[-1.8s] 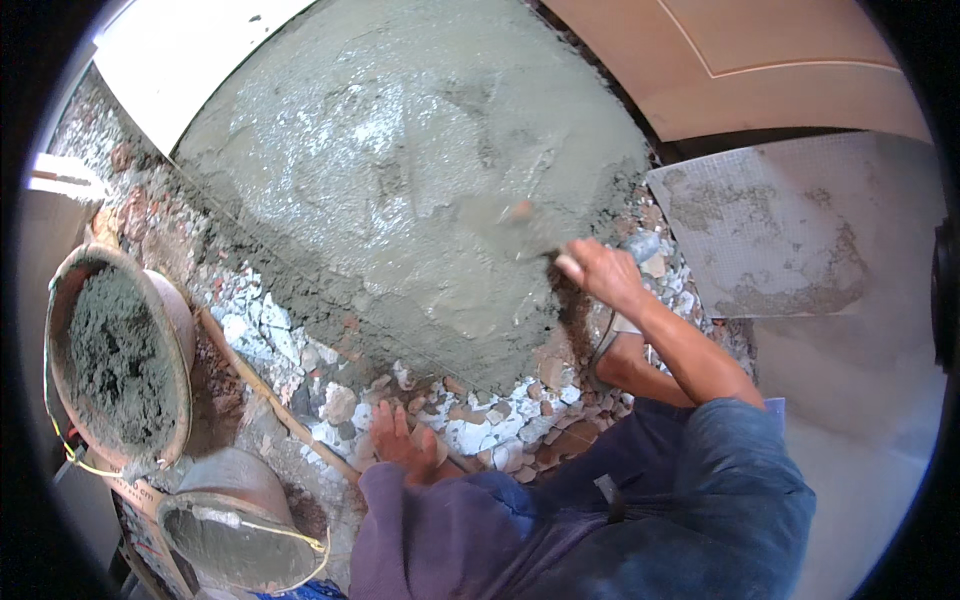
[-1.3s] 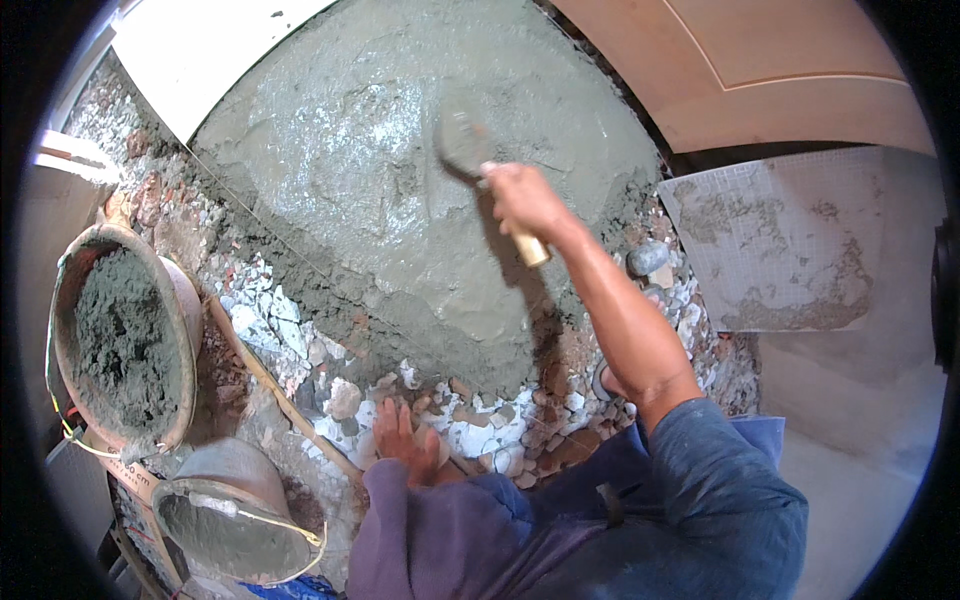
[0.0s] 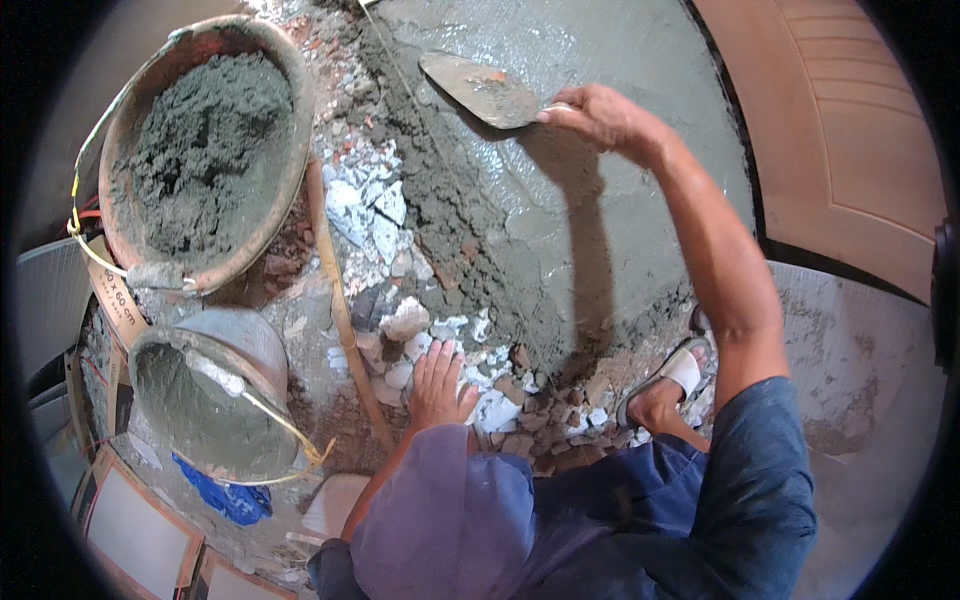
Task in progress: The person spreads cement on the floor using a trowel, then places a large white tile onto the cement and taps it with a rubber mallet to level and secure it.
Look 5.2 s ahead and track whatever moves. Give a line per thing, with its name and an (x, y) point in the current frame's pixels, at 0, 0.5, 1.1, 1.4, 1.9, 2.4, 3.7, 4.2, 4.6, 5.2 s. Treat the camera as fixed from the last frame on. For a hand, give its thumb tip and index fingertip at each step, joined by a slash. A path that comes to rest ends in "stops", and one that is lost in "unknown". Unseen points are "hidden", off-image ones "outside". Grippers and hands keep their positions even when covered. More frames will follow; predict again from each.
trowel with wooden handle: (507, 99) (616, 334) (605, 330) (656, 345) (409, 190) (195, 165) (434, 159) outside outside outside
left hand: (472, 391)/(459, 357) (468, 385)/(457, 353) (465, 379)/(457, 352) (473, 363)/(465, 343) (466, 358)/(464, 338) (465, 363)/(462, 342) (433, 341)/(415, 316) (410, 157)/(370, 138) (412, 165)/(365, 145) (397, 176)/(341, 155)
right hand: (546, 125)/(562, 130) (649, 351)/(654, 331) (631, 366)/(641, 357) (680, 374)/(693, 360) (565, 312)/(544, 242) (237, 206)/(252, 188) (525, 296)/(526, 239) (566, 33)/(567, 19) (552, 5)/outside (722, 20)/(718, 2)

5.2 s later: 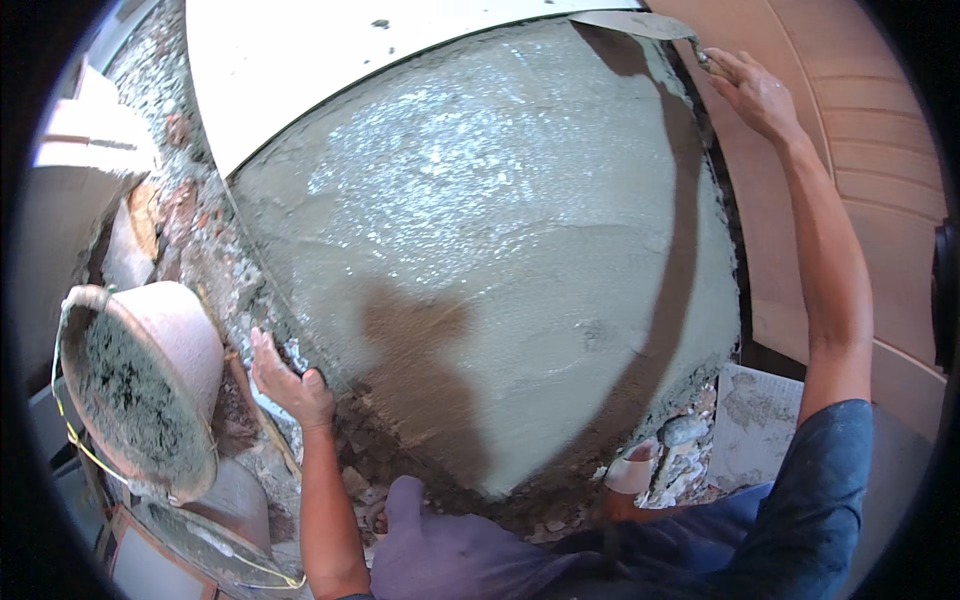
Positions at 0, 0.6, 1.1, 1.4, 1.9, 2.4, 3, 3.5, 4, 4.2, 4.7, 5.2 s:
trowel with wooden handle: (660, 28) (709, 51) (667, 10) (620, 13) (324, 86) (480, 373) (180, 527) hidden hidden hidden hidden hidden
large white floor tile: (765, 427) (765, 427) (765, 427) (765, 427) (765, 427) (765, 427) (765, 427) (765, 427) (765, 427) (819, 414) (805, 410) (788, 406)
left hand: (311, 370)/(262, 335) (311, 371)/(263, 335) (317, 364)/(268, 331) (324, 353)/(272, 327) (336, 337)/(284, 313) (335, 334)/(288, 309) (356, 366)/(330, 339) (344, 480)/(358, 465) (364, 497)/(358, 456) (596, 522)/(637, 461) (779, 453)/(783, 400) (712, 438)/(701, 388)
right hand: (716, 77)/(710, 49) (749, 107)/(747, 87) (714, 45)/(719, 50) (678, 54)/(674, 54) (395, 84)/(419, 76) (534, 453)/(544, 414) (252, 557)/(233, 536) unknown

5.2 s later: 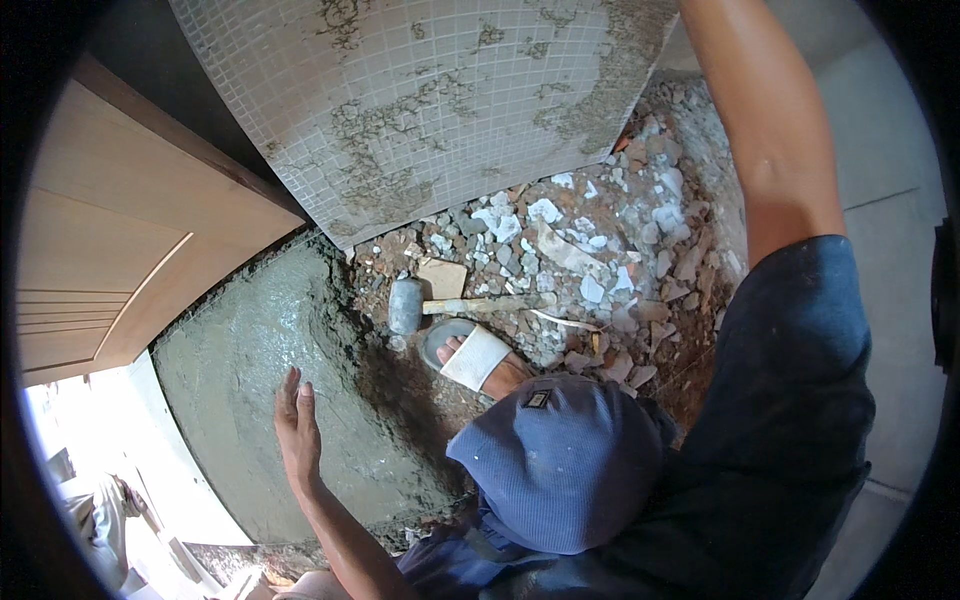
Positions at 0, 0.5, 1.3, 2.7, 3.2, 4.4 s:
large white floor tile: (442, 87) (442, 51) (425, 23) (553, 323) (610, 515) (214, 592)
left hand: (302, 387)/(291, 370) (283, 387)/(271, 370) (163, 249)/(194, 230) (265, 382)/(278, 417) outside outside

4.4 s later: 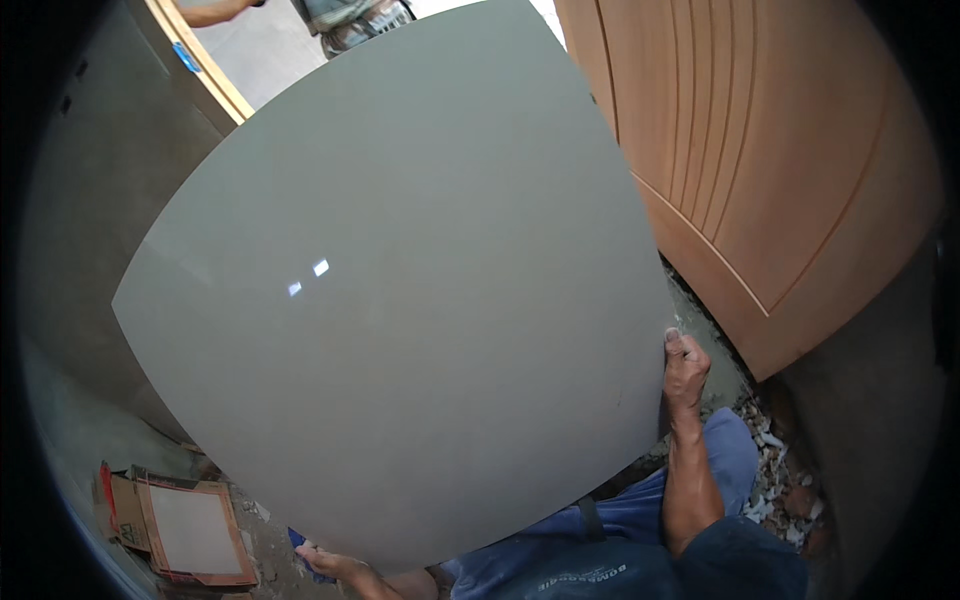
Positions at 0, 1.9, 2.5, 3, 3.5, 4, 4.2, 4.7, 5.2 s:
large white floor tile: (405, 285) (522, 346) (594, 378) (601, 387) (600, 383) (600, 380) stops
left hand: (288, 551)/(287, 532) (338, 510)/(350, 495) (479, 500)/(484, 497) (492, 486)/(495, 489) (489, 479)/(494, 486) (492, 476)/(495, 486) (493, 476)/(500, 482) (493, 471)/(504, 473) (494, 468)/(512, 463)
right hand: (676, 336)/(679, 362) (698, 291)/(695, 314) (737, 350)/(739, 369) (731, 337)/(738, 358) (727, 326)/(732, 343) (726, 323)/(733, 338) (725, 323)/(731, 339) (729, 324)/(736, 332) (732, 320)/(741, 327)

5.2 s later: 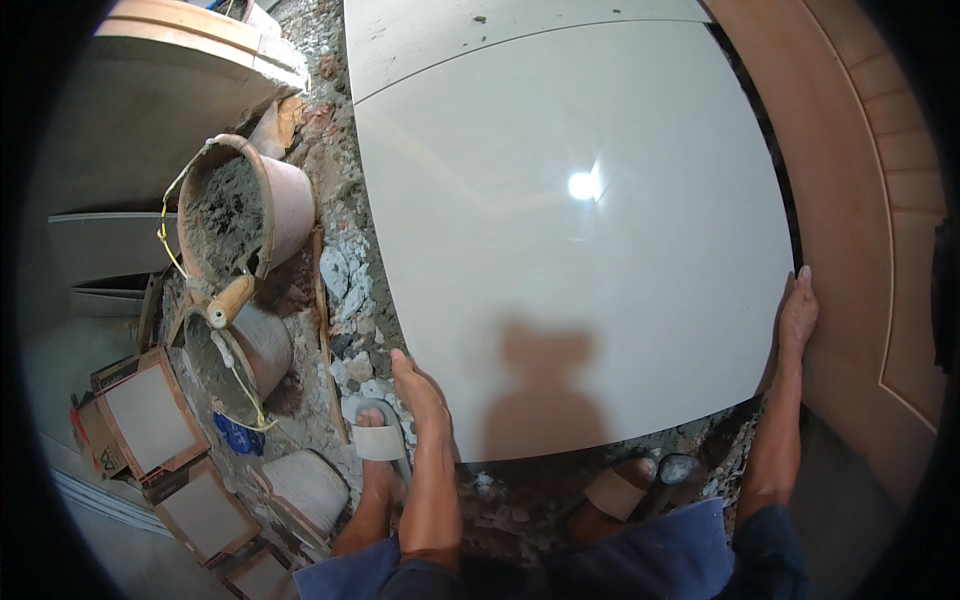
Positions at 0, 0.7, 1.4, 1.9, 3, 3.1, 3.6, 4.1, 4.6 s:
rubber mallet: (677, 471) (677, 471) (677, 471) (677, 471) (839, 328) (843, 310) (630, 193) (730, 195) (721, 158)
left hand: (393, 352)/(423, 341) (392, 328)/(362, 326) (482, 184)/(431, 147) (448, 256)/(413, 217) (521, 132)/(481, 87) (519, 131)/(478, 87) unknown
right hand: (803, 266)/(800, 273) (788, 274)/(795, 264) (571, 158)/(610, 112) (723, 357)/(718, 340) (772, 444)/(764, 435) (766, 389)/(753, 387) (601, 279)/(595, 293) (665, 289)/(652, 300) (661, 229)/(647, 251)

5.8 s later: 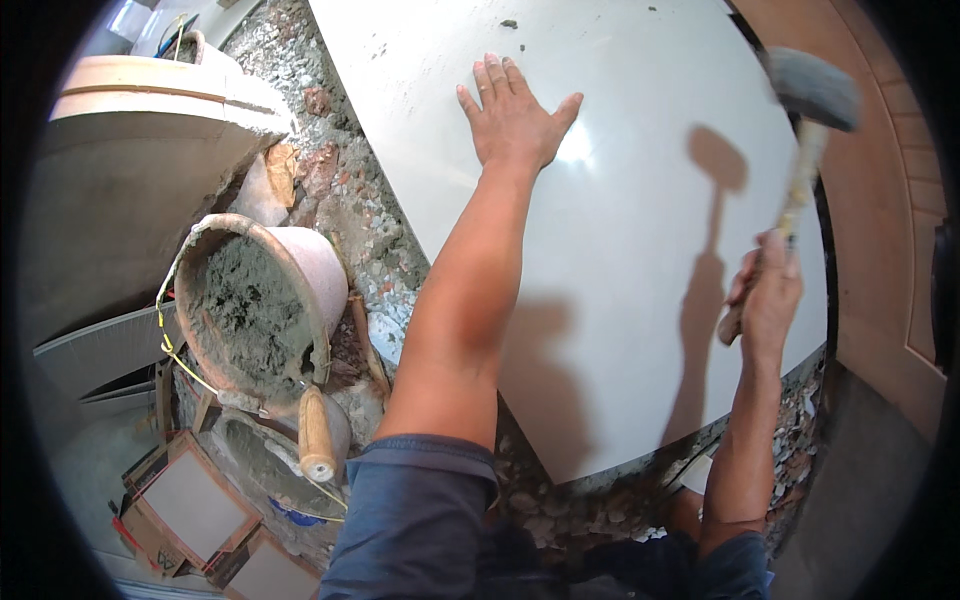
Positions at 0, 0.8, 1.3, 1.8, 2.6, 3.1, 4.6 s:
rubber mallet: (806, 138) (764, 187) (735, 213) (728, 208) (847, 383) (722, 380) (739, 318)
left hand: (575, 101)/(503, 60) (576, 105)/(504, 58) (555, 336)/(511, 285) (461, 502)/(409, 482) (655, 389)/(594, 348) (649, 387)/(582, 355) (641, 359)/(571, 318)
right hand: (760, 235)/(743, 250) (769, 292)/(769, 304) (753, 281)/(758, 278) (745, 274)/(752, 266) (813, 399)/(807, 394) (735, 408)/(742, 402) (748, 373)/(749, 358)

